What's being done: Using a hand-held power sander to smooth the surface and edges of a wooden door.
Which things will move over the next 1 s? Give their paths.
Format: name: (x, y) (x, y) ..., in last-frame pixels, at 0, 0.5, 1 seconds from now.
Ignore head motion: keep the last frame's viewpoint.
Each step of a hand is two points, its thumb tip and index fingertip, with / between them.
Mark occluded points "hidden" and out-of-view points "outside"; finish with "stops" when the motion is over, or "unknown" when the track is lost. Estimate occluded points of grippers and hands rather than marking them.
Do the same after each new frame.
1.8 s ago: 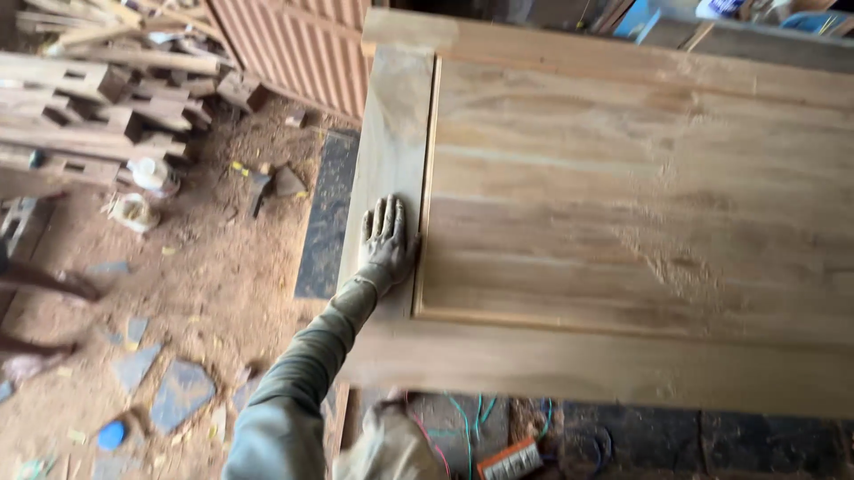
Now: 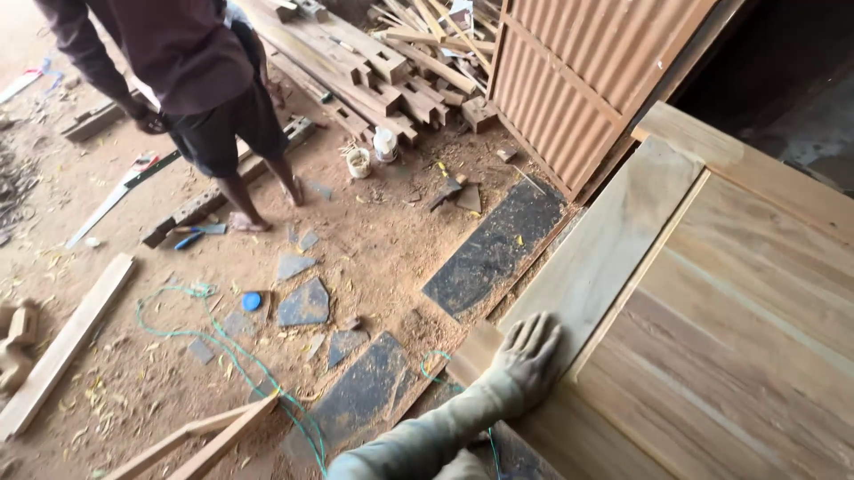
left hand: (557, 365)/(556, 326) outside/(446, 461) outside

